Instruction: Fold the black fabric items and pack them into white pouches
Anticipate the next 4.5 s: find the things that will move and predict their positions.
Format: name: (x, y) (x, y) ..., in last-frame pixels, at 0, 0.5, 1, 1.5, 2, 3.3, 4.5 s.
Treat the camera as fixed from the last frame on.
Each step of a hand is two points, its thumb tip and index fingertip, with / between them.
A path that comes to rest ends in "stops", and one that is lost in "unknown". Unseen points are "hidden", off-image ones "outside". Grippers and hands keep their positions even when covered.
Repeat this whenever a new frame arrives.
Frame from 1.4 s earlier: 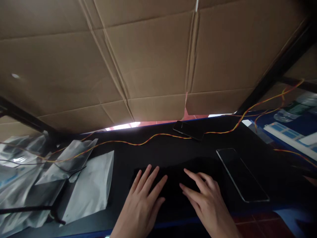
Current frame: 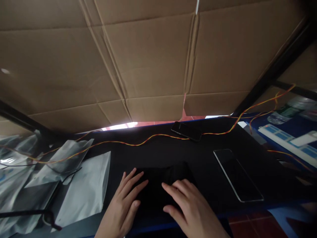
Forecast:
black fabric item: (162, 190) (163, 190) (168, 189) (174, 189) (167, 189) (173, 189) (175, 192)
white translucent pouch: (86, 189) (86, 189) (86, 189) (86, 189) (86, 189) (119, 182) (140, 188)
left hand: (140, 200)/(149, 181) (144, 198)/(151, 180) (139, 192)/(146, 178) (139, 196)/(145, 182) (149, 197)/(157, 181) (126, 188)/(128, 185) (143, 185)/(148, 186)
right hand: (173, 197)/(164, 186) (173, 189)/(168, 169) (191, 177)/(196, 179) (197, 170)/(202, 175) (181, 180)/(169, 168) (188, 189)/(176, 180) (169, 210)/(160, 184)

